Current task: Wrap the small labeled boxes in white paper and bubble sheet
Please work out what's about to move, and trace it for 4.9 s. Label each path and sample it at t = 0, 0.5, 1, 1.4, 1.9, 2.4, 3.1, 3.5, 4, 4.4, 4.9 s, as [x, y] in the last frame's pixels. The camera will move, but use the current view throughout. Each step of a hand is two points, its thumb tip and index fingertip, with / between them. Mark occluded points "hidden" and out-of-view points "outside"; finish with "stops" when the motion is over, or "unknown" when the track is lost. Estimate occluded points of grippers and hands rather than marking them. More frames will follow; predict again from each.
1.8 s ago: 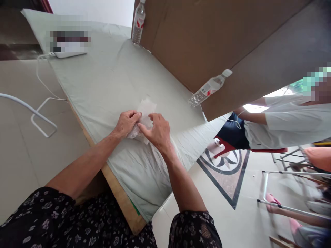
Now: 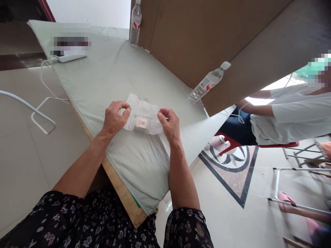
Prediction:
translucent white wrapping sheet: [142, 116] [140, 122] [142, 118] [141, 124] [141, 126] [140, 125] [139, 126] [139, 126] [139, 126] [139, 126] [141, 120]
small cream box with red label: [141, 123] [141, 123] [140, 123] [178, 124] [177, 125] [177, 125] [176, 124] [140, 127] stops
left hand: [128, 109]/[128, 108] [131, 123]/[134, 124] [137, 140]/[138, 115] [139, 143]/[137, 118] [139, 139]/[139, 120] [135, 130]/[135, 115] [137, 139]/[135, 117] [136, 140]/[135, 115] [136, 138]/[135, 116] [125, 153]/[131, 140] [130, 130]/[131, 131]
right hand: [158, 113]/[159, 111] [148, 134]/[144, 132] [140, 128]/[141, 116] [175, 128]/[182, 119] [140, 134]/[144, 122] [140, 134]/[146, 122] [172, 125]/[179, 118] [140, 134]/[138, 120] [141, 133]/[139, 120] [140, 133]/[138, 119] [144, 133]/[146, 118]

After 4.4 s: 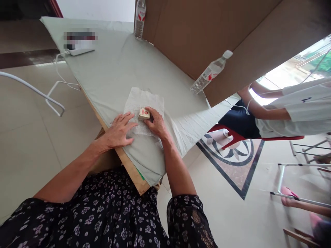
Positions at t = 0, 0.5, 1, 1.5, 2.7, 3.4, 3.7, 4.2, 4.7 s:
translucent white wrapping sheet: [144, 113] [146, 106] [147, 103] [146, 105] [146, 107] [144, 107] [143, 107] [147, 105] [152, 107]
left hand: [131, 137]/[137, 127] [136, 115]/[137, 117] [143, 111]/[139, 113] [144, 113]/[139, 114] [142, 113]/[140, 115] [130, 113]/[123, 110] [131, 116]/[123, 113] [136, 114]/[133, 114] [140, 120]/[145, 121]
right hand: [145, 121]/[143, 108] [149, 117]/[150, 106] [149, 114]/[150, 116] [149, 114]/[151, 117] [146, 118]/[143, 117] [141, 120]/[140, 119] [140, 120]/[139, 119] [141, 118]/[139, 113] [146, 123]/[142, 112]

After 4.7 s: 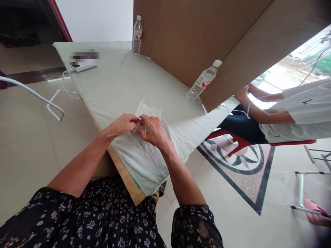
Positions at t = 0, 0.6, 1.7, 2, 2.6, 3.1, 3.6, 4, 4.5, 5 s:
translucent white wrapping sheet: [147, 114] [149, 122] [144, 113] [143, 117] [146, 117] [145, 121] [143, 131] [139, 127] [142, 125] [140, 127]
left hand: [135, 127]/[141, 128] [139, 125]/[141, 126] [141, 126]/[144, 118] [140, 123]/[139, 116] [141, 126]/[144, 116] [142, 127]/[143, 120] [138, 127]/[141, 123] [138, 130]/[141, 125] [141, 129]/[145, 124] [141, 127]/[145, 122]
right hand: [142, 129]/[138, 119] [162, 130]/[167, 126] [140, 121]/[145, 111] [144, 123]/[142, 110] [148, 114]/[152, 115] [142, 113]/[143, 116] [140, 135]/[139, 124] [141, 125]/[140, 125] [151, 123]/[150, 121] [141, 124]/[140, 125]

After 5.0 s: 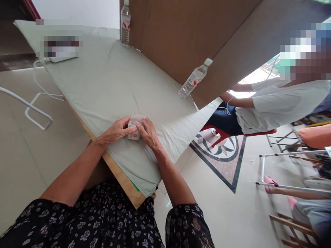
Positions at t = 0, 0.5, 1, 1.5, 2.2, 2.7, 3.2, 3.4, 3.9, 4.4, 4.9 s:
translucent white wrapping sheet: [135, 127] [135, 127] [134, 127] [132, 127] [131, 126] [131, 125] [129, 125] stops
small cream box with red label: [134, 133] [134, 132] [133, 132] [132, 128] [131, 126] [131, 125] [129, 125] stops
left hand: [137, 129]/[139, 122] [136, 126]/[138, 120] [134, 126]/[134, 116] [131, 122]/[131, 113] [127, 118]/[128, 111] [125, 118]/[126, 111] [124, 119]/[127, 110] [124, 119]/[128, 111] [123, 120]/[125, 112] [124, 120]/[124, 112] [123, 120]/[123, 111]
right hand: [136, 124]/[135, 125] [136, 125]/[142, 112] [139, 121]/[140, 116] [134, 117]/[134, 120] [131, 132]/[136, 116] [129, 130]/[133, 117] [129, 129]/[128, 120] [129, 129]/[128, 121] [128, 129]/[125, 123] [133, 130]/[138, 117] [131, 132]/[138, 115]

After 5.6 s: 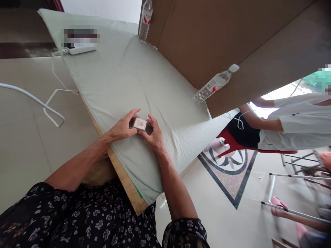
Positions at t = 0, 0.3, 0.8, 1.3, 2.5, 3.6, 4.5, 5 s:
translucent white wrapping sheet: [140, 125] [140, 125] [137, 124] [143, 126] [144, 125] [151, 116] [147, 123] [145, 124]
small cream box with red label: [140, 125] [140, 125] [137, 124] [143, 127] [139, 132] [147, 126] [147, 126] [170, 123]
left hand: [136, 130]/[140, 109] [135, 130]/[139, 110] [138, 131]/[140, 111] [144, 130]/[143, 113] [146, 115]/[148, 111] [130, 111]/[130, 110] [137, 130]/[139, 123] [140, 144]/[143, 118]
right hand: [138, 130]/[146, 114] [145, 128]/[144, 122] [143, 124]/[139, 128] [150, 113]/[147, 116] [146, 116]/[153, 120] [171, 118]/[172, 117] [151, 145]/[148, 143] [164, 126]/[170, 117]

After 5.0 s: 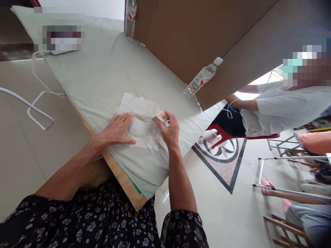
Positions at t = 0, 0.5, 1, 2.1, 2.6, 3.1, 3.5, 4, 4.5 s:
small cream box with red label: [162, 118] [176, 121] [176, 121] [175, 122] [139, 125] stops
left hand: [134, 141]/[135, 116] [135, 139]/[135, 115] [135, 133]/[133, 114] [132, 135]/[131, 116] [131, 136]/[131, 115] [132, 136]/[132, 116] [132, 136]/[132, 116] [132, 135]/[131, 116] [129, 135]/[128, 117]
right hand: [156, 121]/[162, 112] [146, 128]/[152, 114] [134, 133]/[141, 118] [172, 123]/[180, 118] [139, 130]/[138, 119] [138, 129]/[137, 117] [139, 128]/[137, 117] [139, 128]/[136, 117] [141, 141]/[141, 128]

